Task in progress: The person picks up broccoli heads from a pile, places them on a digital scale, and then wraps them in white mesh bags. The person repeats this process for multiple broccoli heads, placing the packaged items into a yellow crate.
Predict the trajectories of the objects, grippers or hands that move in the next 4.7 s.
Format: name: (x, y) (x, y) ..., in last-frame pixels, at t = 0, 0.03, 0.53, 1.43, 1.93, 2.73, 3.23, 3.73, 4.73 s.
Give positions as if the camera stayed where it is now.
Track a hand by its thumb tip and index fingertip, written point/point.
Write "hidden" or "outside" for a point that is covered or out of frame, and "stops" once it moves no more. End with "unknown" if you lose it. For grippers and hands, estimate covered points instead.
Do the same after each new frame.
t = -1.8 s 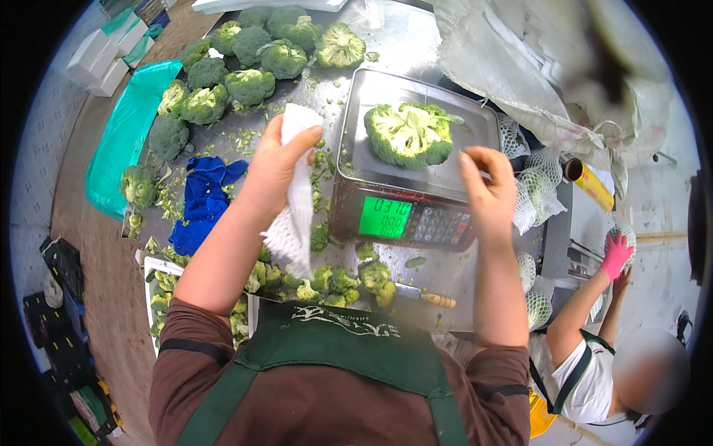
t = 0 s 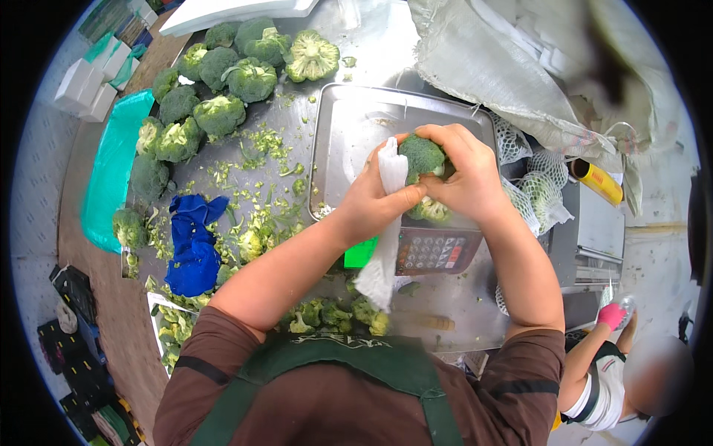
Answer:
broccoli head: (429, 187) (429, 185) (456, 205) (440, 164) (440, 164) (440, 164) (440, 164) (427, 199) (551, 244)
white foam mesh sleeve: (384, 229) (386, 227) (357, 215) (337, 264) (336, 305) (391, 329) (427, 167) (411, 196) (551, 243)
broccoli floret: (421, 156) (422, 154) (546, 190) (300, 289) hidden hidden hidden hidden hidden
left hand: (418, 192)/(411, 144) (418, 190)/(412, 143) (370, 164)/(364, 131) (331, 252)/(325, 197) (361, 260)/(365, 209) (371, 337)/(390, 321) (412, 120)/(425, 119) (391, 140)/(420, 157) (393, 212)/(407, 190)
right hand: (433, 175)/(423, 133) (432, 172)/(426, 131) (524, 191)/(561, 165) (443, 188)/(474, 158) (391, 252)/(397, 242) (437, 293)/(429, 272) (475, 197)/(480, 177) (499, 205)/(479, 198) (563, 269)/(564, 259)

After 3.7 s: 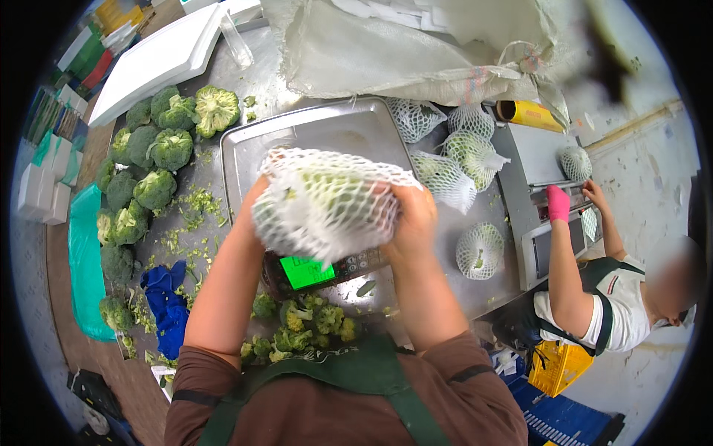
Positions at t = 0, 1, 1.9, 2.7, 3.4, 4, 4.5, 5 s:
broccoli head: (334, 203) (499, 196) (493, 222) stops
white foam mesh sleeve: (326, 205) (500, 196) (493, 222) stops
broccoli head: (130, 222) (130, 222) (130, 222) (162, 177) (301, 162) (301, 162) (315, 182) (332, 187)
white foam mesh sleeve: hidden hidden hidden hidden hidden (176, 239) (272, 243) (283, 226)
left hand: (289, 163)/(323, 167) (293, 227)/(306, 202) (154, 281)/(141, 272) (181, 211)/(158, 195) (214, 213)/(181, 165) (153, 211)/(155, 180) (315, 214)/(284, 156) (333, 207)/(316, 137)
right hand: (397, 182)/(373, 184) (518, 215)/(518, 206) (362, 298)/(360, 288) (408, 48)/(410, 38) (406, 0)/outside (283, 165)/(289, 129) (340, 220)/(351, 178) (335, 183)/(300, 154)

